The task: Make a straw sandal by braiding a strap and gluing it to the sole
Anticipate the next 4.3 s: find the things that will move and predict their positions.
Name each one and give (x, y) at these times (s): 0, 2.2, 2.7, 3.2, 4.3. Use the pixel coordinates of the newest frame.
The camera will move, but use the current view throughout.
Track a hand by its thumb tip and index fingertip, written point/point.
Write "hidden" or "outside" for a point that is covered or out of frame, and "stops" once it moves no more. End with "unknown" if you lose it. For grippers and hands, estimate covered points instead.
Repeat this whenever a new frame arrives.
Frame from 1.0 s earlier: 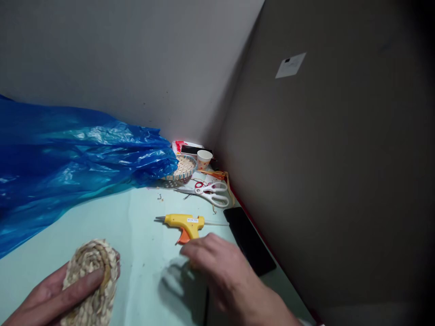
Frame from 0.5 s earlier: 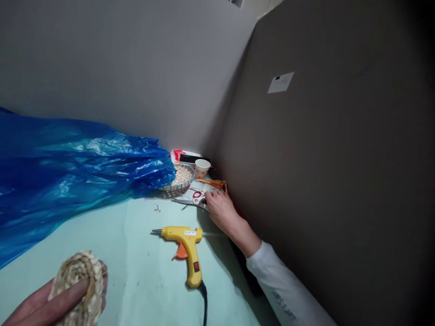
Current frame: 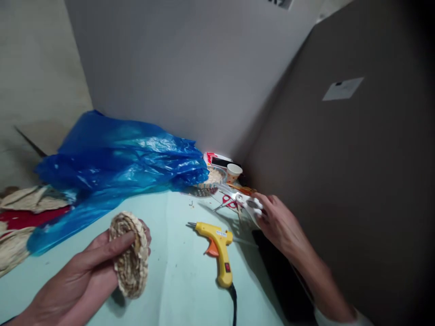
woven straw sole: (130, 254) (132, 266) (134, 278) (136, 285) (123, 288)
large white-handled scissors: (243, 201) hidden hidden hidden (182, 289)
left hand: (136, 235)/(131, 222) (135, 245)/(129, 229) (129, 252)/(129, 232) (134, 256)/(132, 237) (139, 262)/(148, 253)

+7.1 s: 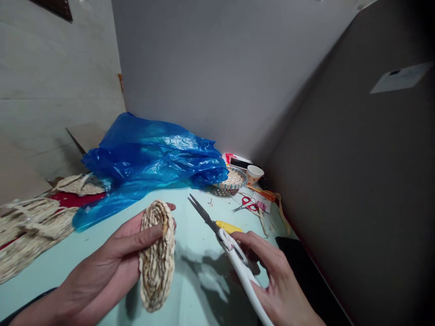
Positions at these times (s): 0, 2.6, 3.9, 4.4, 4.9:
woven straw sole: hidden hidden (168, 243) (172, 241) (179, 251)
large white-handled scissors: (227, 241) hidden (235, 244) (253, 217) (250, 221)
left hand: (173, 223)/(171, 207) (161, 222)/(148, 203) (155, 218)/(161, 207) (173, 223)/(171, 217) (188, 243)/(174, 231)

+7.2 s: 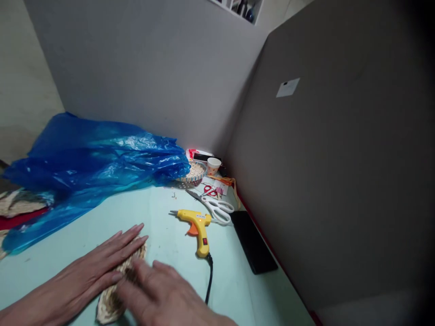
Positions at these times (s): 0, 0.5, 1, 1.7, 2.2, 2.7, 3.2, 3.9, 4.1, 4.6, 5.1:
woven straw sole: (121, 283) (107, 226) (107, 226) (107, 226) (107, 226) (107, 226) (111, 226) (135, 217) (135, 218) (130, 226) (130, 240)
yellow hot glue gun: (198, 224) (194, 220) (256, 231) (277, 249) (259, 240) (198, 212) (190, 214) stops
right hand: outside/(115, 289) (199, 237)/(203, 209) (261, 236)/(262, 215) (284, 256)/(282, 233) (270, 247)/(268, 226) (202, 225)/(206, 208) (192, 226)/(196, 207) (140, 220)/(150, 228) (139, 222)/(148, 232) (147, 223)/(150, 239) (141, 234)/(148, 242)

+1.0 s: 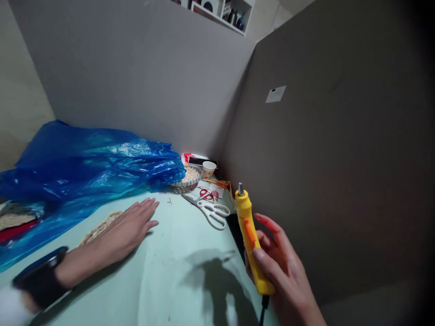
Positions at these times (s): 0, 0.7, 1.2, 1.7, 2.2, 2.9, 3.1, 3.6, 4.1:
woven straw sole: (101, 228) (101, 228) (101, 228) (101, 228) (104, 235) (129, 226) (129, 227) (124, 235) (124, 250)
yellow hot glue gun: (249, 235) (270, 252) (252, 244) (194, 218) (186, 220) stops
left hand: (155, 222)/(158, 205) outside/(200, 298) (190, 275)/(198, 245) unknown
right hand: (254, 240)/(256, 219) (276, 259)/(275, 235) (263, 250)/(262, 229) (198, 231)/(201, 213) (188, 232)/(192, 213) (135, 229)/(145, 237) (134, 231)/(144, 241) (142, 232)/(145, 248) (136, 244)/(143, 251)

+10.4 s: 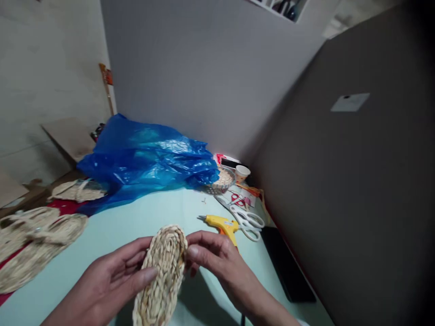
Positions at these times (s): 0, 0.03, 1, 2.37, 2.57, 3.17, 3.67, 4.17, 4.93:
woven straw sole: (161, 276) (168, 274) (194, 246) (199, 245) (201, 247) (199, 247) (188, 243) (159, 240) (160, 243)
right hand: (184, 249)/(178, 256) (190, 251)/(185, 255) (204, 233)/(197, 237) (209, 231)/(206, 238) (208, 233)/(209, 238) (207, 235)/(208, 239) (194, 233)/(191, 237) (167, 226)/(169, 226) (167, 250)/(167, 227)

